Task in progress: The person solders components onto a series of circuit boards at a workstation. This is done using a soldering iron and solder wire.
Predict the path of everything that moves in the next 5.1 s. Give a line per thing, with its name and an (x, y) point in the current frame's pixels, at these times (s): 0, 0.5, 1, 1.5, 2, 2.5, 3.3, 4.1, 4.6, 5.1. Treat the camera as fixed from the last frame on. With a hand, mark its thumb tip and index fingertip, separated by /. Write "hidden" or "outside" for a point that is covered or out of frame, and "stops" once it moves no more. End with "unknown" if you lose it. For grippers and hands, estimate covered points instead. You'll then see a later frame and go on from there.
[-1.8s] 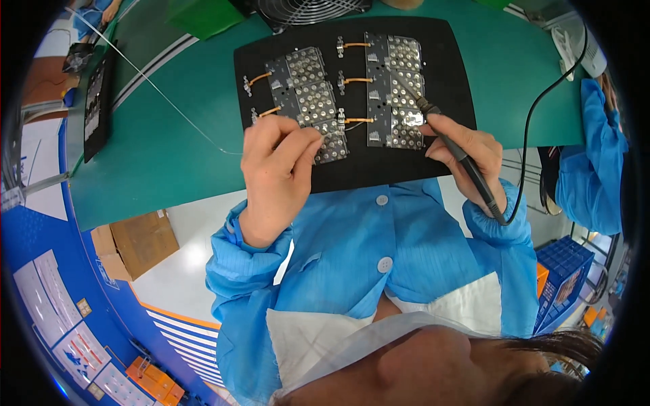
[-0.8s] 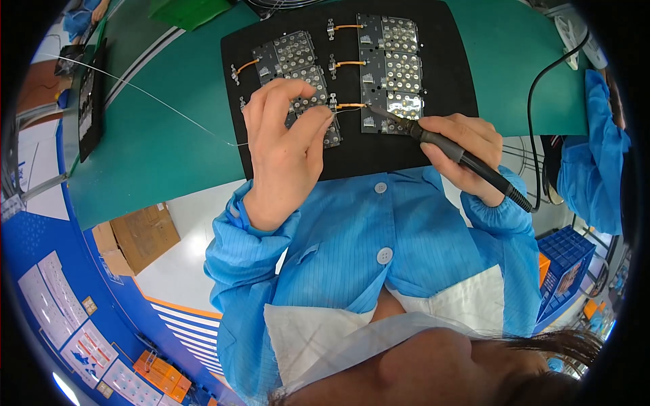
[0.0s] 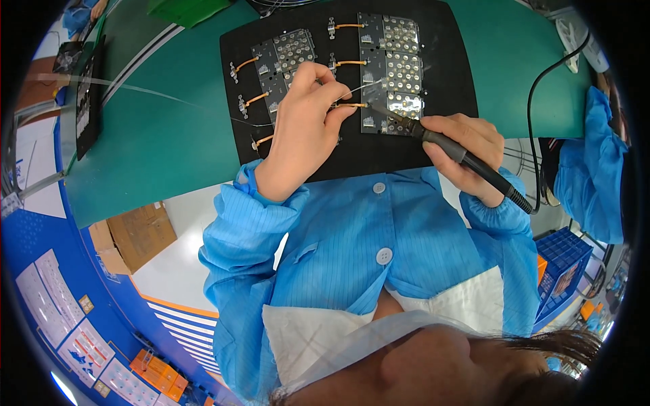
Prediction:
soldering iron: (452, 148) (452, 151) (453, 150) (452, 149) (453, 150) (454, 151) (491, 12) (494, 87) (426, 95) (431, 90)
solder wire: (213, 111) (214, 99) (218, 100) (219, 101) (221, 102) (222, 102) (138, 120) (110, 176) (96, 174) (63, 202)
black tray of circuit boards: (348, 85) (348, 85) (348, 85) (348, 85) (348, 85) (348, 85) (348, 85) (327, 88) (231, 120) (86, 120)
right hand: (425, 145)/(426, 121) (426, 149)/(427, 124) (427, 149)/(428, 123) (427, 151)/(428, 124) (425, 149)/(428, 125) (428, 151)/(431, 127) (461, 1)/outside (476, 82)/(474, 59) (409, 101)/(405, 76) (421, 97)/(418, 76)

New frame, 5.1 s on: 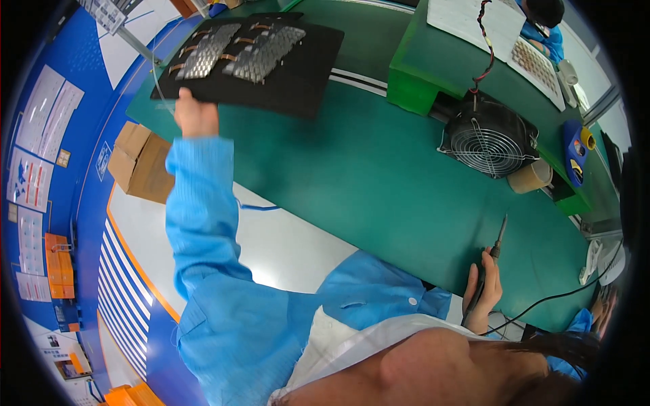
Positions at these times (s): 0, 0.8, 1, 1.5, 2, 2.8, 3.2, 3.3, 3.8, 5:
solder wire: (158, 86) (308, 32) (311, 40) (304, 44) (334, 41) (333, 43) (330, 36) (331, 34) (231, 53) (185, 117)
black tray of circuit boards: (249, 61) (362, 37) (364, 38) (366, 37) (373, 41) stops
black tray of circuit boards: (276, 16) (276, 16) (276, 16) (276, 16) (276, 16) (276, 16) (276, 16) (276, 16) (276, 16) (242, 109)
left hand: (193, 82)/(194, 76) (334, 45)/(339, 49) (332, 46)/(333, 52) (336, 41)/(325, 43) (379, 55)/(369, 51) (372, 48)/(369, 40) (365, 49)/(362, 35) (363, 50)/(361, 34) (260, 53)/(259, 44) (233, 158)/(240, 148)

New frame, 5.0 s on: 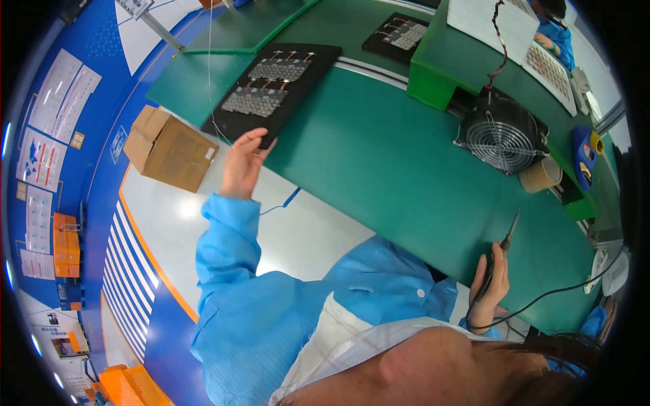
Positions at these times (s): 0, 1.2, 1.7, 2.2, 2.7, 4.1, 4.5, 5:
soldering iron: (495, 262) (470, 279) (433, 245) (473, 243) (477, 241) (451, 174) (445, 178) (444, 183)
solder wire: (210, 96) (282, 96) (247, 99) (265, 100) (327, 114) (268, 88) (278, 93) (280, 93)
black tray of circuit boards: (269, 89) (343, 156) (364, 175) (396, 184) (408, 181) stops
left hand: (255, 139)/(262, 130) (274, 109)/(269, 101) (272, 153)/(268, 144) (295, 167)/(288, 175) (365, 199)/(366, 199) (331, 125)/(333, 122) (338, 136)/(340, 134) (339, 136)/(341, 134)
right hand: (487, 258)/(496, 243) (457, 271)/(469, 256) (422, 241)/(434, 221) (467, 235)/(478, 214) (448, 245)/(470, 217) (423, 170)/(432, 148) (424, 172)/(428, 155) (422, 177)/(427, 156)

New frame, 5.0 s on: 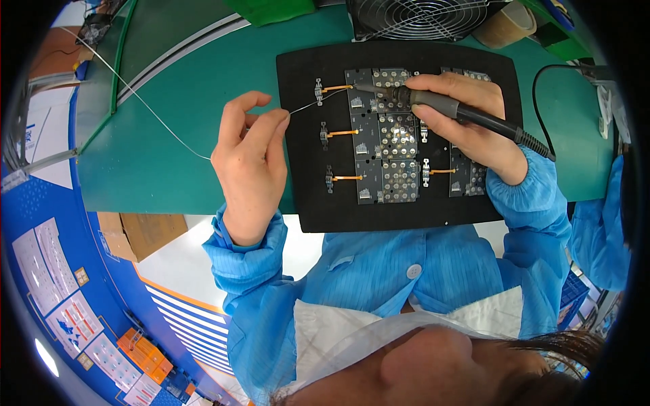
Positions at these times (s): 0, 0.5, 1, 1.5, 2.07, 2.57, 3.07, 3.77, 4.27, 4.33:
soldering iron: (453, 109) (453, 112) (455, 111) (458, 112) (461, 111) (463, 110) (464, 111) (466, 109) stops
solder wire: (173, 134) (186, 122) (185, 122) (194, 110) (220, 89) (226, 86) (228, 84) (231, 82) stops
left hand: (280, 119)/(281, 116) (293, 113)/(297, 107) (291, 112)/(295, 106) (306, 103)/(309, 99) (346, 94)/(345, 81) (348, 90)/(347, 82) unknown
right hand: (419, 112)/(411, 80) (420, 115)/(413, 85) (425, 113)/(416, 82) (424, 116)/(418, 88) (428, 114)/(423, 86) (430, 115)/(425, 87) stops

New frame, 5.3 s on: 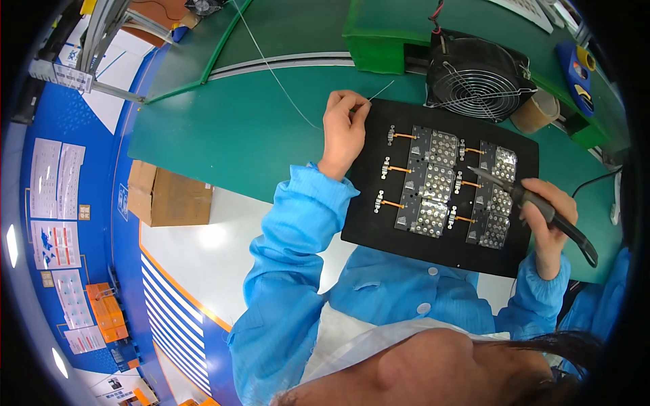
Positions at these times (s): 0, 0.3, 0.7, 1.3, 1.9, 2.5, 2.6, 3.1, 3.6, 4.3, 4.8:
soldering iron: (540, 205) (570, 226) (585, 224) (577, 177) (545, 195) (480, 177) stops
solder wire: (289, 98) (281, 103) (284, 103) (272, 103) (290, 97) (301, 104) (305, 99) (306, 101) (317, 99) (327, 100) (327, 103)
left hand: (366, 109)/(367, 107) (361, 108)/(362, 107) (355, 106)/(357, 105) (349, 109)/(351, 108) (360, 130)/(360, 126) (371, 140)/(375, 136) (371, 140)/(375, 136) (376, 137)/(381, 133) (388, 135)/(392, 129) (403, 139)/(403, 131) (403, 139)/(404, 132)
right hand: (523, 212)/(526, 187) (562, 225)/(565, 204) (580, 217)/(583, 199) (565, 159)/(578, 142) (527, 186)/(533, 164) (454, 170)/(456, 148) stops

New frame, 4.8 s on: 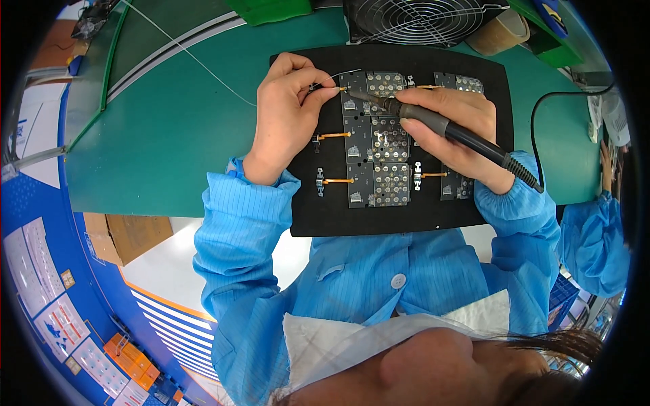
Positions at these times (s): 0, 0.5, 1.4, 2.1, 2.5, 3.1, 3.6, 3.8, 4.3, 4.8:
soldering iron: (444, 126) (445, 125) (448, 118) (463, 122) (570, 155) (471, 182) (449, 176) stops
solder wire: (221, 81) (222, 82) (218, 77) (212, 80) (172, 95) (187, 141) (193, 143) (197, 134) (206, 122) (217, 109)
left hand: (330, 91)/(329, 83) (330, 91)/(328, 83) (326, 90)/(322, 81) (325, 86)/(320, 76) (275, 107)/(272, 106) (294, 151)/(297, 151) (303, 154)/(306, 154) (306, 153)/(308, 153) (317, 146)/(318, 144) (328, 136)/(325, 131)
right hand: (405, 125)/(402, 94) (406, 124)/(404, 96) (408, 121)/(405, 90) (422, 121)/(418, 92) (545, 125)/(555, 105) (434, 178)/(435, 145) (411, 174)/(411, 147) stops

